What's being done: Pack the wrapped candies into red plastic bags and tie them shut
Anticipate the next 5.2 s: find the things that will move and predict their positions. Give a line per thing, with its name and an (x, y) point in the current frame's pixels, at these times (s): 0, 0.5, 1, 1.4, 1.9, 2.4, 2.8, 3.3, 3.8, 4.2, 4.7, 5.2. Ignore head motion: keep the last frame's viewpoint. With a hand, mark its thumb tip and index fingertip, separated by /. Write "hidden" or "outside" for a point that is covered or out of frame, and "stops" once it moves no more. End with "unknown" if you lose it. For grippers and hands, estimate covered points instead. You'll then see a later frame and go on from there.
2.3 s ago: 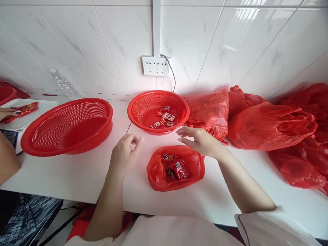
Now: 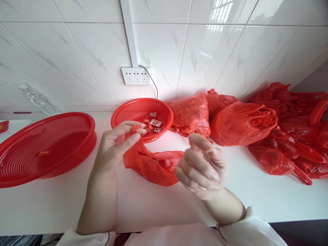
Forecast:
red plastic bag: (154, 164) (158, 160) (159, 160) (159, 162) (156, 164) (153, 161) (154, 158) (161, 158) (156, 159) (160, 157) (165, 159) (177, 149)
left hand: (143, 134)/(146, 131) (166, 150)/(172, 145) (167, 145)/(171, 146) (163, 141)/(169, 140) (151, 133)/(154, 141) (150, 135)/(150, 125) (142, 132)/(141, 115) (166, 147)/(167, 137) (155, 129)/(163, 134) (160, 143)/(164, 146) (156, 141)/(161, 139) (134, 146)/(126, 150)
right hand: (208, 148)/(211, 154) (169, 149)/(168, 153) (167, 147)/(162, 150) (168, 141)/(165, 143) (184, 155)/(191, 160) (180, 158)/(190, 165) (180, 147)/(182, 151) (153, 140)/(151, 139) (173, 139)/(171, 139) (173, 138)/(169, 135) (178, 131)/(174, 125) (213, 131)/(216, 126)

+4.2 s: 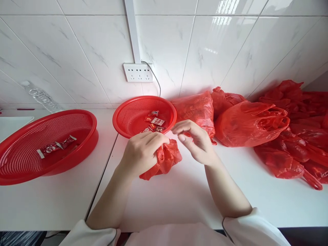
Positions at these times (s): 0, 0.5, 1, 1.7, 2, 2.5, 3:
red plastic bag: (163, 159) (168, 160) (180, 150) (184, 160) outside outside outside
left hand: (164, 144)/(167, 147) (159, 141)/(165, 140) (136, 146)/(128, 150) (154, 150)/(150, 155) stops
right hand: (178, 139)/(174, 136) (183, 132)/(178, 125) (219, 132)/(223, 126) (200, 162)/(187, 154) outside unknown

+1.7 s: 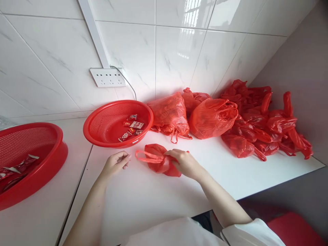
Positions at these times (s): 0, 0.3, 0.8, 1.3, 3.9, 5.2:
red plastic bag: (163, 161) (260, 117) (279, 121) (279, 121) (279, 121) hidden
red plastic bag: hidden hidden hidden hidden (141, 172) (139, 152)
left hand: (131, 157)/(128, 162) (133, 157)/(130, 162) (134, 157)/(130, 164) (134, 159)/(131, 165) (136, 157)/(140, 157) (127, 156)/(133, 153)
right hand: (176, 160)/(164, 155) (287, 115)/(286, 102) unknown

